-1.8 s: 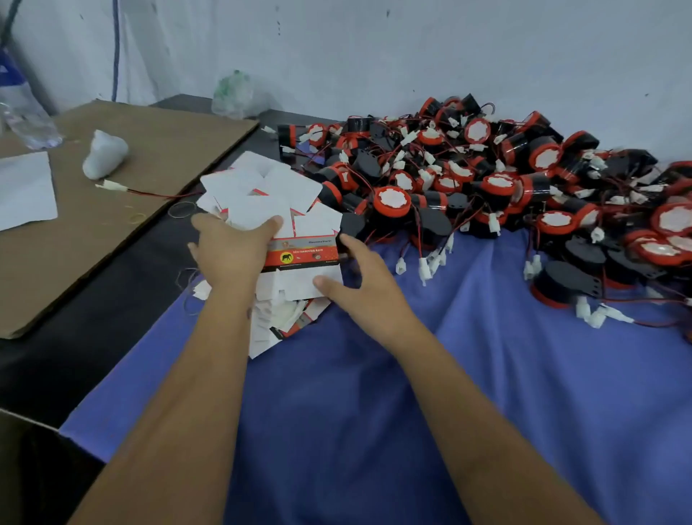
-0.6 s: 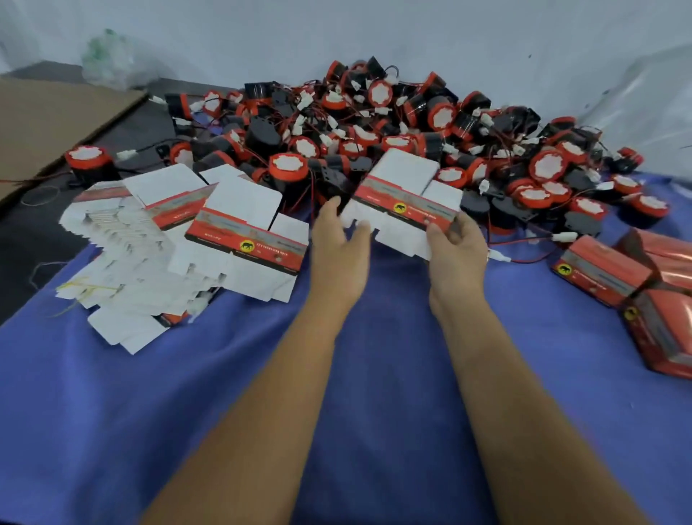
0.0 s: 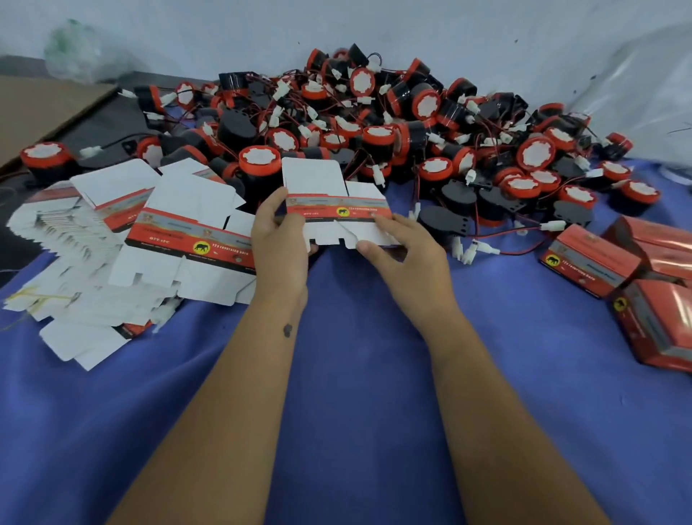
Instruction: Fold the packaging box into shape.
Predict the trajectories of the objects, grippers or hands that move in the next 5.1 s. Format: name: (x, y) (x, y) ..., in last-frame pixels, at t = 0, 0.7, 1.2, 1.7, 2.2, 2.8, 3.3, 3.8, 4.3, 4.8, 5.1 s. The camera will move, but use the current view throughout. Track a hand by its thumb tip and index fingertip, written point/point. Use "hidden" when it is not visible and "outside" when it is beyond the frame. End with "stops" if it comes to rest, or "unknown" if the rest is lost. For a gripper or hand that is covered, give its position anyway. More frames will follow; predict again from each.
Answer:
red and white packaging box: (336, 208) (368, 204) (352, 220) (364, 208) (376, 232) (379, 238) (380, 244) (378, 250) (384, 244) (385, 226) (361, 223)
left hand: (298, 213)/(292, 186) (375, 229)/(328, 174) (319, 199)/(336, 184) (328, 174)/(360, 175) (363, 207)/(367, 186) (349, 216)/(361, 187) (350, 217)/(364, 191) (361, 226)/(365, 220) (357, 209)/(371, 197) (366, 192)/(375, 200) (370, 216)/(344, 198)
right hand: (361, 241)/(371, 210) (381, 218)/(397, 203) (395, 261)/(385, 189) (364, 231)/(390, 191) (389, 217)/(385, 207) (432, 196)/(394, 185) (397, 231)/(391, 194) (384, 232)/(388, 220) (422, 199)/(398, 212) (415, 246)/(412, 213) (426, 224)/(444, 183)

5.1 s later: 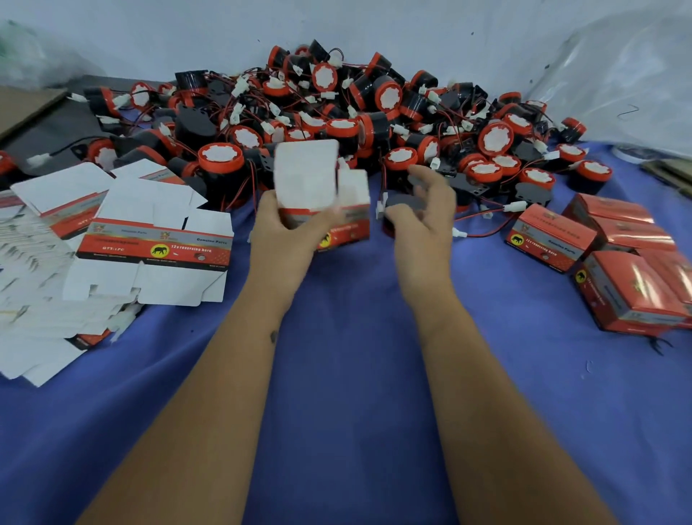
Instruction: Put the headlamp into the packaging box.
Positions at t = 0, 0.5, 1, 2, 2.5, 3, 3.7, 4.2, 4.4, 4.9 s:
red and white packaging box: (327, 214) (301, 200) (294, 187) (319, 231) (331, 228) (330, 237) (338, 238) (338, 237) (337, 238) (332, 241)
red and black headlamp with wire: (402, 211) (378, 224) (340, 233) (345, 203) (321, 215) (315, 228) stops
left hand: (334, 207)/(308, 189) (290, 188)/(276, 186) (276, 175)/(272, 179) (308, 224)/(314, 195) (308, 203)/(313, 191) (314, 223)/(309, 197) (334, 223)/(324, 189) (332, 225)/(320, 190) (332, 223)/(319, 188) (301, 204)/(328, 199)
right hand: (391, 211)/(406, 169) (369, 239)/(395, 210) (372, 217)/(386, 259) (335, 217)/(357, 164) (310, 225)/(333, 207) (381, 204)/(389, 209) (350, 198)/(344, 191) (360, 224)/(359, 216) (357, 230)/(359, 180) (359, 224)/(343, 206)

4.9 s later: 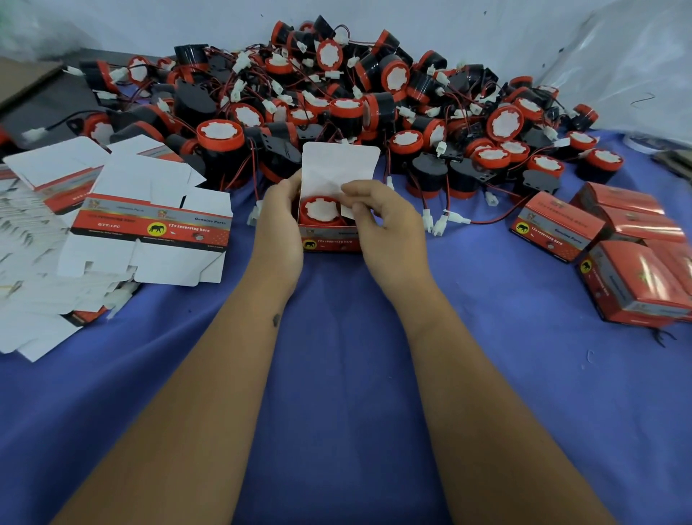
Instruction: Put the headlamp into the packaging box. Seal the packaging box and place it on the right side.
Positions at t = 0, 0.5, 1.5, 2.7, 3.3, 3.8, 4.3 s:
red and white packaging box: (333, 224) (339, 221) (342, 218) (342, 218) (353, 219) (359, 215) (427, 258)
left hand: (302, 185)/(331, 180) (316, 201)/(311, 171) (333, 217)/(338, 182) (316, 214)/(331, 179) (339, 224)/(350, 194) (338, 219)/(358, 200) (300, 183)/(345, 194)
right hand: (362, 207)/(345, 188) (359, 209)/(360, 184) (344, 222)/(351, 190) (367, 214)/(362, 212) (384, 231)/(360, 205) (361, 227)/(362, 221) (319, 215)/(319, 200)

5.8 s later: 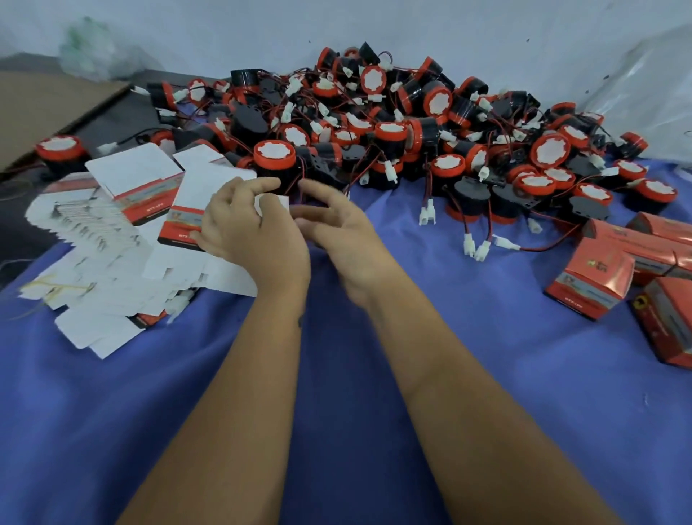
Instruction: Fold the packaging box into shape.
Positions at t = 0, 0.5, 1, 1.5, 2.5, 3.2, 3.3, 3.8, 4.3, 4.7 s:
red and white packaging box: (216, 229) (332, 177) (396, 220) (379, 204) (398, 216) (398, 230) (394, 231) (399, 231) (396, 238) (392, 244)
left hand: (259, 199)/(279, 181) (324, 197)/(338, 187) (388, 263)/(361, 194) (347, 212)/(355, 188) (366, 184)/(377, 179) (370, 185)/(393, 173) (349, 178)/(383, 175) (367, 205)/(385, 179) (362, 204)/(382, 184) (358, 210)/(377, 208)
right hand: (298, 226)/(297, 192) (365, 203)/(365, 196) (425, 216)/(439, 204) (408, 212)/(417, 192) (389, 207)/(408, 188) (410, 219)/(406, 207) (411, 223)/(409, 208) (439, 199)/(403, 191) (412, 225)/(398, 203) (416, 219)/(411, 219)

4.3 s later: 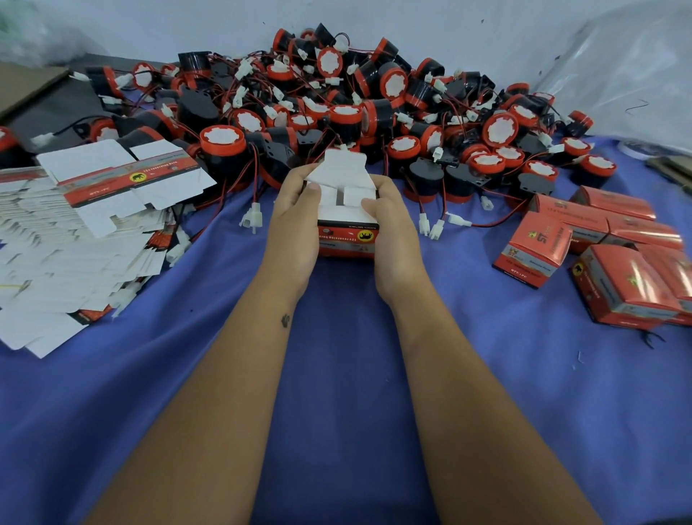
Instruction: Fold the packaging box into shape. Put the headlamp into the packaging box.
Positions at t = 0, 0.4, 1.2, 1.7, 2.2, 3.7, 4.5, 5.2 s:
red and white packaging box: (347, 219) (342, 224) (350, 208) (343, 189) (308, 179) (318, 189) (334, 204) (333, 202)
red and black headlamp with wire: (404, 152) (404, 152) (404, 152) (404, 152) (394, 169) (433, 173) (343, 207) (328, 200)
left hand: (313, 187)/(330, 165) (308, 193)/(325, 189) (323, 186)/(334, 174) (337, 187)/(322, 173) (308, 180)/(282, 181) (335, 196)/(293, 178) (345, 236)/(324, 186) (353, 219)/(312, 179)
right hand: (363, 205)/(348, 185) (366, 199)/(359, 199) (389, 177)/(373, 191) (373, 197)/(373, 171) (371, 225)/(379, 249) (419, 187)/(445, 142) (365, 230)/(330, 183) (388, 194)/(404, 194)

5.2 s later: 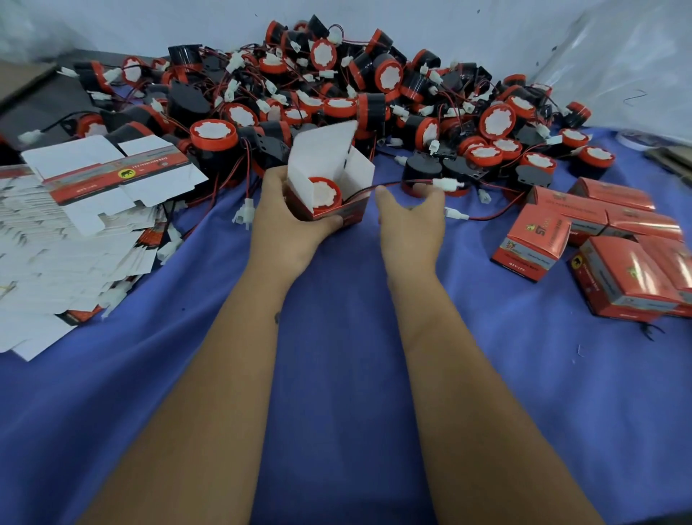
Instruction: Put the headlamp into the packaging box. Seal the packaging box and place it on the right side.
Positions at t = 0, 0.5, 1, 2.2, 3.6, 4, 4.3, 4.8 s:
red and white packaging box: (328, 196) (342, 219) (338, 221) (338, 223) (333, 224) (338, 222) (338, 223) (342, 213)
red and black headlamp with wire: (323, 195) (330, 207) (320, 208) (323, 210) (324, 212) hidden hidden hidden
left hand: (348, 214)/(306, 173) (344, 232)/(330, 184) (340, 201)/(329, 176) (336, 203)/(328, 174) (301, 184)/(335, 182) (314, 210)/(329, 177) (321, 200)/(326, 190) (304, 202)/(323, 181)
right hand: (384, 187)/(400, 187) (382, 166)/(387, 168) (361, 202)/(348, 197) (352, 192)/(356, 181) (357, 205)/(357, 180) (359, 207)/(366, 178) (365, 212)/(360, 203) (385, 190)/(364, 194)

